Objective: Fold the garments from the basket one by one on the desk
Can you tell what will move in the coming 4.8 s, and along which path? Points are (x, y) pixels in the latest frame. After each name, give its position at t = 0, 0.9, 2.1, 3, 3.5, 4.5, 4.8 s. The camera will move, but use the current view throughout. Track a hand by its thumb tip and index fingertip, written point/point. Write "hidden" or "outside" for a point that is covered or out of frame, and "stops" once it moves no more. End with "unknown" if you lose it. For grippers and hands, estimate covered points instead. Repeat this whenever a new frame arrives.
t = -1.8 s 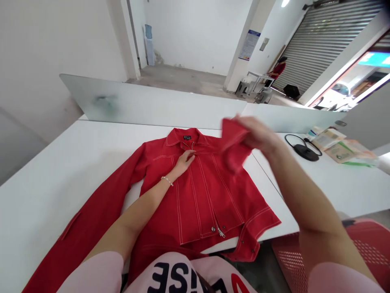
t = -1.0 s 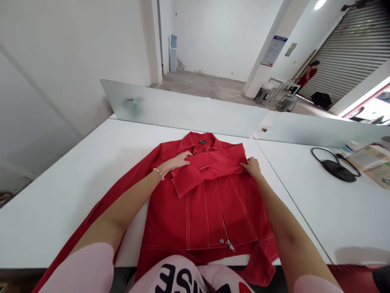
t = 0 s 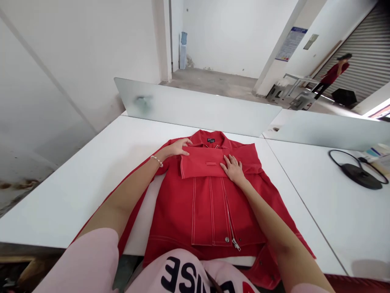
left hand: (189, 154)/(191, 145) (135, 207)/(130, 194) (198, 167)/(200, 168) (181, 169)/(179, 169) (180, 170)/(180, 162) (198, 159)/(197, 151) (195, 158)/(194, 151)
right hand: (220, 163)/(223, 156) (221, 162)/(224, 155) (230, 190)/(229, 184) (249, 160)/(255, 162) (250, 156)/(252, 162) (222, 161)/(223, 154) (231, 161)/(232, 154)

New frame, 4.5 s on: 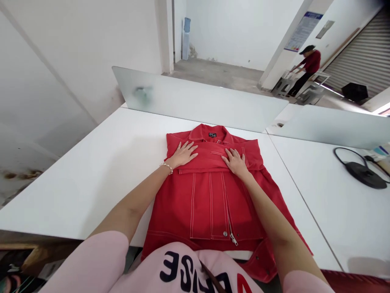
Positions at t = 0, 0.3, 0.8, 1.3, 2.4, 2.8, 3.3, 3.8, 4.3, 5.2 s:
red jacket: (213, 187) (212, 187) (212, 189) (211, 191) (225, 197) (226, 196) (227, 195) (216, 191) (199, 185) (198, 185)
left hand: (198, 154)/(198, 146) (195, 153)/(195, 146) (187, 146)/(182, 134) (188, 145)/(185, 141) (194, 196)/(196, 196) (204, 212)/(211, 197) (203, 196)/(208, 178) (222, 210)/(231, 199) (173, 147)/(185, 157) (184, 163)/(173, 161)
right hand: (223, 157)/(225, 150) (233, 157)/(234, 150) (233, 150)/(238, 140) (235, 151)/(236, 143) (280, 200)/(274, 197) (291, 206)/(293, 203) (299, 200)/(288, 202) unknown

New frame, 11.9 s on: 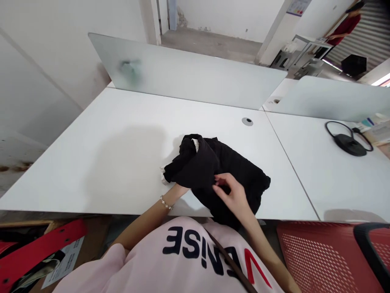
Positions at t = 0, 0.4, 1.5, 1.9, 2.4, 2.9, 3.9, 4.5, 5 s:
black dress with white lace collar: (218, 173) (210, 173) (231, 132) (217, 163) (217, 170) (196, 177) (199, 182) (195, 183) (193, 185)
right hand: (216, 186)/(216, 179) (225, 206)/(227, 188) (252, 165)/(252, 156) (235, 180)/(237, 169) (251, 182)/(252, 173) (238, 169)/(228, 160) (235, 160)/(237, 162) (216, 148)/(211, 148) (208, 154)/(204, 154)

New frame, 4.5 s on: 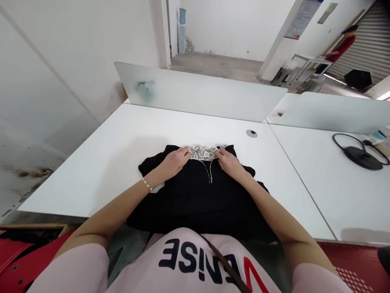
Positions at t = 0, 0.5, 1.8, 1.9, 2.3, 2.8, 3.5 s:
black dress with white lace collar: (200, 194) (198, 196) (201, 195) (202, 196) (204, 190) (212, 158) (209, 178)
left hand: (183, 158)/(188, 160) (179, 166)/(183, 164) (183, 177)/(185, 169) (183, 176)/(185, 170) (168, 137)/(171, 130) (189, 37)/(182, 26) (185, 164)/(189, 155)
right hand: (221, 158)/(215, 159) (213, 165)/(209, 164) (233, 172)/(232, 163) (234, 172)/(233, 164) (260, 149)/(270, 146) (303, 64)/(310, 52) (238, 182)/(234, 172)

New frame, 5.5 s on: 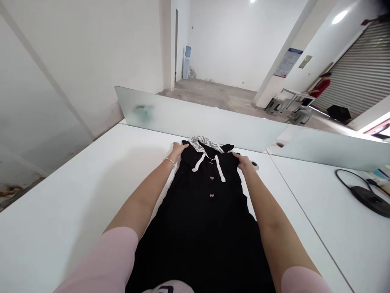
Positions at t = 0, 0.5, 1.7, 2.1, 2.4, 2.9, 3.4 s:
black dress with white lace collar: (206, 216) (207, 226) (207, 226) (206, 228) (207, 221) (205, 225) (204, 223)
right hand: (234, 151)/(233, 153) (243, 170)/(248, 167) (242, 170)/(246, 162) (239, 172)/(245, 167) (241, 168)/(245, 164) (231, 191)/(232, 194) (229, 194)/(229, 185)

